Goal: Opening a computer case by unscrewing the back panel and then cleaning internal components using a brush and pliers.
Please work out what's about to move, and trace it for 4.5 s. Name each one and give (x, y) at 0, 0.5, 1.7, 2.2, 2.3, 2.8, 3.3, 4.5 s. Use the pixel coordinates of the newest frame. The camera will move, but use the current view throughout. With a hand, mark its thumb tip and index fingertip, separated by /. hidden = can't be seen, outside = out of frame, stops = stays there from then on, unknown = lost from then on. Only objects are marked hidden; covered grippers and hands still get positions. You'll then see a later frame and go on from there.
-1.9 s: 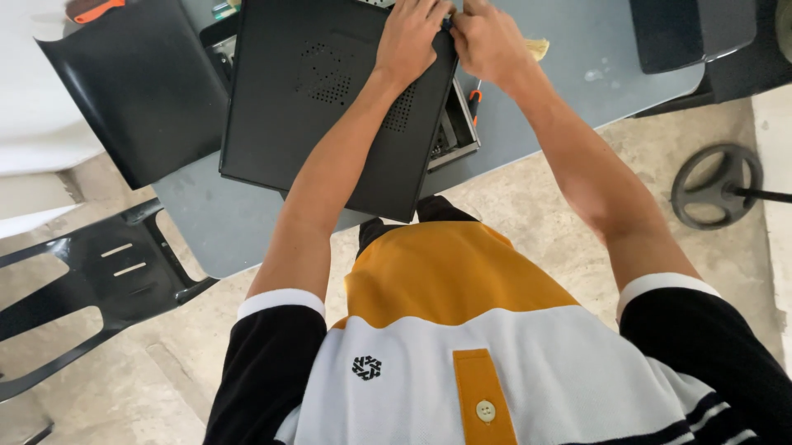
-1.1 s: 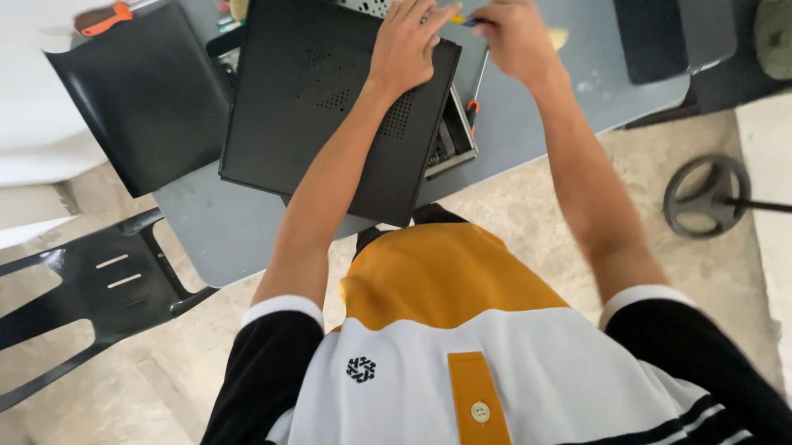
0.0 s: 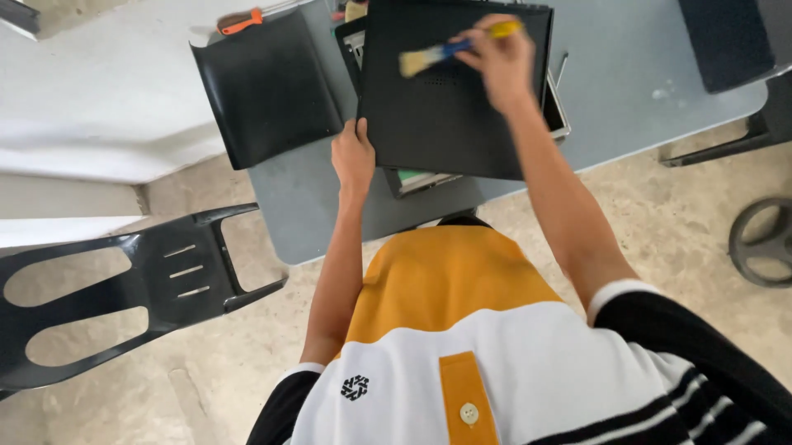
black vented case side panel: (453, 87) (451, 88) (447, 95) (451, 107) (454, 113) (457, 119) (458, 123) (462, 113)
paintbrush with blue and yellow handle: (458, 47) hidden (446, 33) (462, 23) (476, 29) (484, 29) (487, 34) outside
left hand: (363, 122)/(364, 142) (362, 136)/(361, 159) (375, 165)/(363, 154) (415, 28)/(407, 8) (440, 26)/(437, 9) (473, 23)/(459, 25) (468, 20)/(462, 31) (494, 20)/outside

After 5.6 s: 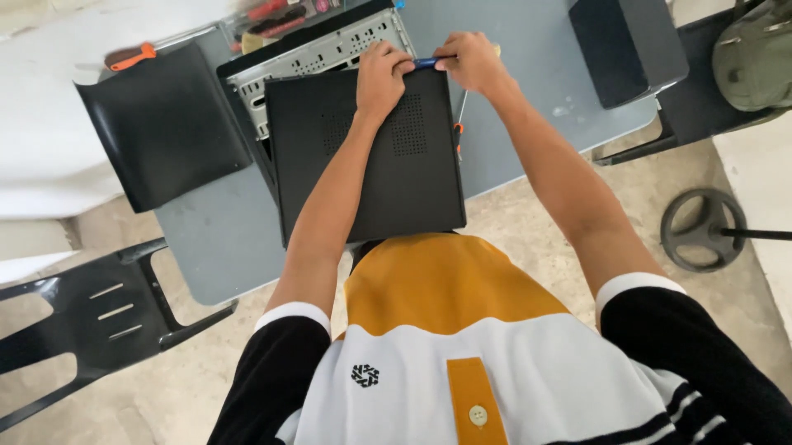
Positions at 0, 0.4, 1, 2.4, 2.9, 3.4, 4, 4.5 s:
black vented case side panel: (366, 155) (359, 141) (372, 137) (378, 134) (372, 130) (371, 132) (359, 144) (324, 153)
paintbrush with blue and yellow handle: (441, 61) (347, 66) (308, 64) (333, 38) (386, 74) (338, 171) (500, 178) (433, 122)
screwdriver with orange and black handle: (460, 121) (460, 121) (460, 121) (460, 121) (460, 121) (460, 121) (460, 121) (436, 108)
left hand: (412, 51)/(412, 57) (275, 61)/(265, 45) (281, 52)/(283, 62) (282, 102)/(265, 80) (277, 104)/(267, 82) (274, 106)/(267, 85) (264, 139)/(262, 145) (220, 168)/(230, 172)
right hand: (434, 57)/(432, 55) (346, 58)/(342, 56) (295, 62)/(295, 52) (320, 30)/(317, 20) (376, 78)/(372, 79) (342, 164)/(343, 160) (489, 154)/(486, 160) (423, 124)/(436, 128)

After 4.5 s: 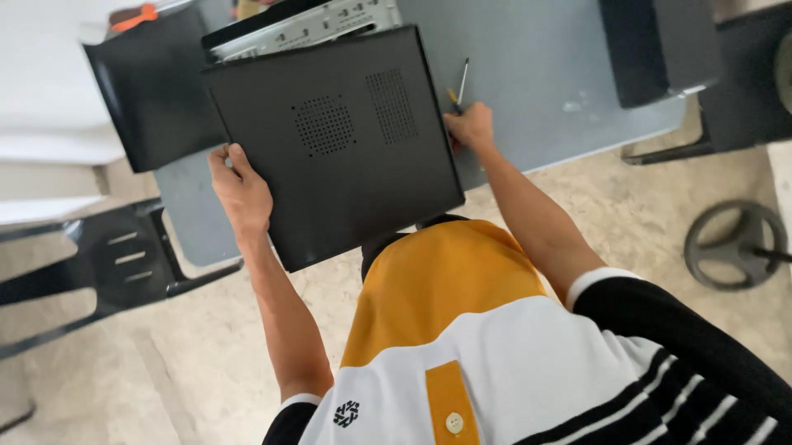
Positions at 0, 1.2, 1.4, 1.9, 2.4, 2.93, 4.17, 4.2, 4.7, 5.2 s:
black vented case side panel: (334, 142) (533, 56) (532, 56) (526, 55) stops
paintbrush with blue and yellow handle: (458, 114) (588, 241) (580, 215) (499, 83) (426, 36) (421, 44) (412, 42) (412, 42) (416, 44) (419, 43)
screwdriver with orange and black handle: (460, 101) (586, 230) (573, 206) (487, 83) (452, 61) stops
left hand: (228, 151)/(239, 156) (477, 58)/(461, 52) (486, 66)/(467, 46) (391, 212)/(395, 205) (397, 72)/(378, 71) (380, 69)/(381, 87) (328, 96)/(316, 91) (331, 94)/(309, 87) (371, 66)/(371, 83) (403, 72)/(387, 82)
right hand: (447, 115)/(461, 120) (588, 222)/(580, 223) (571, 195)/(567, 205) (488, 91)/(502, 86) (382, 60)/(378, 5) (379, 48)/(372, 12) (362, 51)/(370, 4) (361, 52)/(369, 6) (365, 51)/(371, 20) (378, 49)/(373, 20)

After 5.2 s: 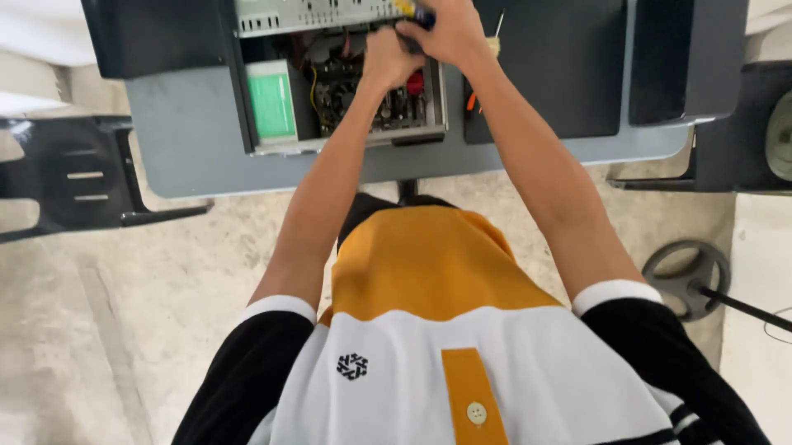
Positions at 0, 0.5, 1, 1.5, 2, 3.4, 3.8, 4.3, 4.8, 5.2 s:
paintbrush with blue and yellow handle: (445, 25) (513, 128) (457, 33) (459, 44) (469, 27) (290, 35) (291, 18) (302, 26) (308, 32) (322, 91)
red coiled cable: (415, 82) hidden hidden hidden (391, 82) (254, 40) (225, 4) outside outside outside
left hand: (421, 52)/(402, 59) (429, 75)/(434, 79) (429, 75)/(426, 85) (439, 77)/(436, 87) (386, 43)/(383, 42) outside outside outside outside outside
right hand: (401, 21)/outside (495, 104)/(491, 119) (423, 15)/outside (444, 28)/outside (445, 9)/(449, 0) (269, 3)/(277, 38) outside/(272, 18) outside/(301, 35) outside/(309, 33) (299, 34)/(323, 73)

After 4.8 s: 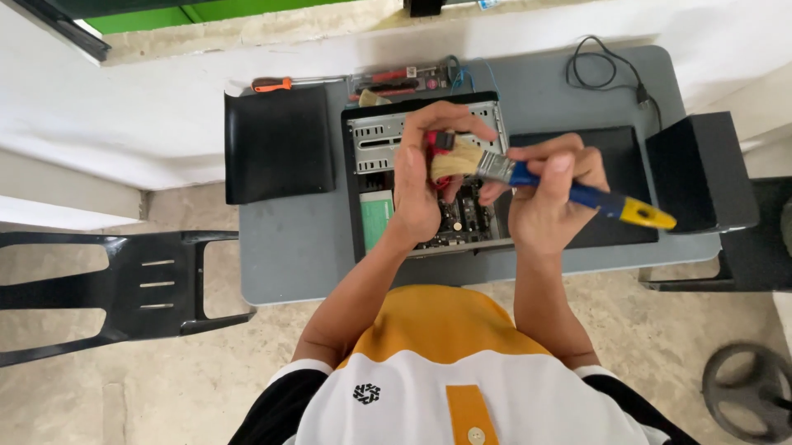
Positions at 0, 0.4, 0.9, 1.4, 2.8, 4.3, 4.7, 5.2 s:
paintbrush with blue and yellow handle: (547, 184) (541, 218) (550, 213) (577, 216) (549, 242) (590, 205) (572, 209) (563, 210)
red coiled cable: (438, 161) (437, 165) (442, 183) (434, 184) (443, 197) (461, 167) stops
left hand: (402, 147)/(456, 113) (411, 165)/(464, 117) (404, 173)/(456, 114) (402, 164)/(457, 124) (431, 171)/(491, 151) (444, 133)/(454, 93) (458, 144)/(463, 102) (459, 144)/(474, 102)
right hand: (561, 163)/(533, 183) (541, 185)/(531, 206) (546, 180)/(531, 205) (594, 190)/(572, 210) (536, 212)/(528, 232) (595, 177)/(579, 191) (568, 180)/(547, 199) (551, 174)/(536, 196)

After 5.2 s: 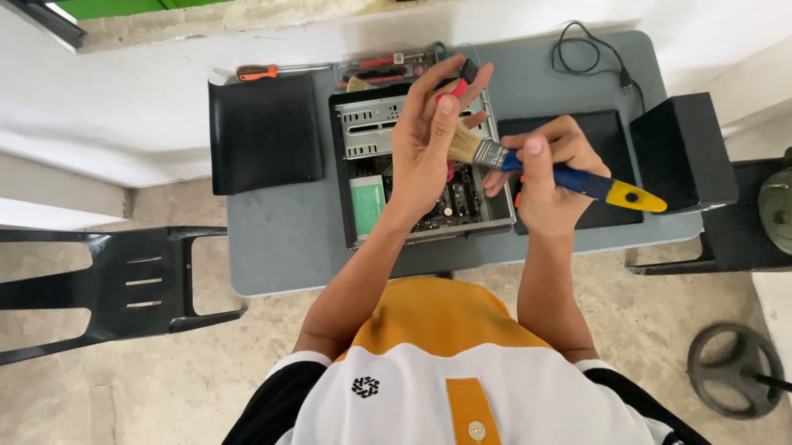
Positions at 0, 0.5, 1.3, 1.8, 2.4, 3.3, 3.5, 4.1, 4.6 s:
paintbrush with blue and yellow handle: (552, 172) (546, 162) (578, 148) (533, 174) (580, 154) (553, 157) (564, 156) (557, 158) (555, 161)
red coiled cable: (449, 130) (438, 126) (427, 150) (425, 136) (406, 136) (435, 143) (436, 140) (437, 151) (428, 149)
left hand: (447, 106)/(461, 65) (419, 90)/(464, 60) (429, 94)/(471, 61) (422, 112)/(477, 52) (389, 74)/(414, 106) (473, 157)/(476, 126) (474, 146)/(471, 116) (483, 152)/(488, 131) (482, 150)/(480, 130)
right hand: (540, 135)/(525, 162) (531, 133)/(524, 157) (580, 121)/(561, 145) (512, 142)/(512, 171) (563, 128)/(534, 135) (503, 137)/(491, 130) (527, 131)/(508, 131) (498, 138)/(492, 133) (496, 133)/(499, 125)

